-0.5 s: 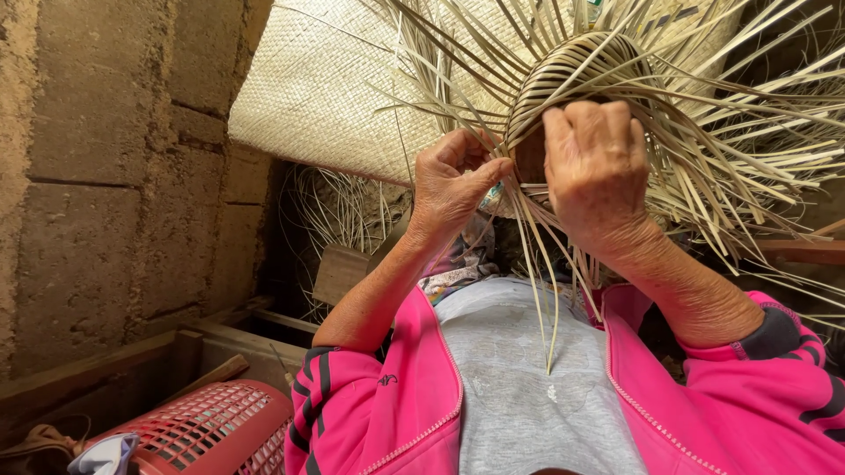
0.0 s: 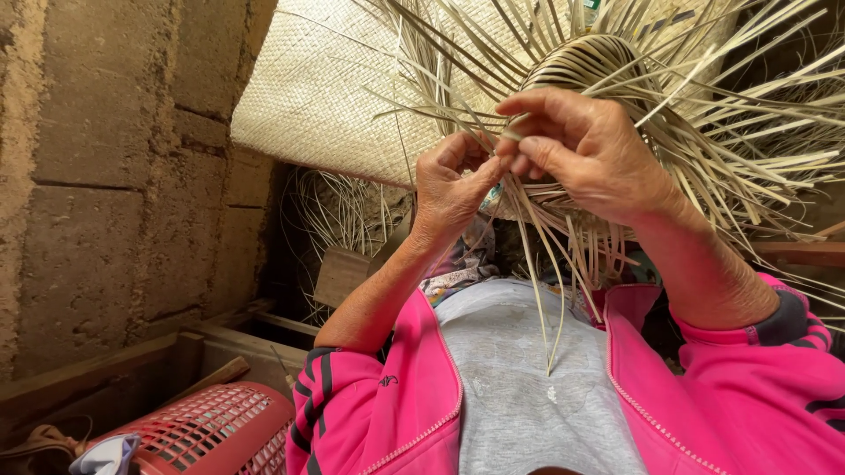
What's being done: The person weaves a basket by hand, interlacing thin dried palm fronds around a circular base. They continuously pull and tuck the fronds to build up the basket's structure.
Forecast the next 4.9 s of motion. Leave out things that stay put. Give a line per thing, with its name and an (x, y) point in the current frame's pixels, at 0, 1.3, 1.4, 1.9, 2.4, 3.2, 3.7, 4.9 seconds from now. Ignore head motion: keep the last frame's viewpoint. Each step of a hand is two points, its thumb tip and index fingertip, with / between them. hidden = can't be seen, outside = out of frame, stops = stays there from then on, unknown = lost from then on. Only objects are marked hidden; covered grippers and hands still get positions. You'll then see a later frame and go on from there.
left hand: (508, 154)/(500, 161) (498, 148)/(498, 139) (499, 146)/(499, 138) (495, 130)/(488, 139) (483, 163)/(483, 157) (487, 159)/(486, 149) (485, 160)/(485, 150) (481, 141)/(485, 148)
right hand: (522, 144)/(500, 112) (492, 149)/(500, 150) (493, 153)/(494, 150) (437, 236)/(443, 235) (510, 120)/(516, 135) (554, 114)/(514, 132) (493, 129)/(492, 140) (501, 165)/(501, 168)

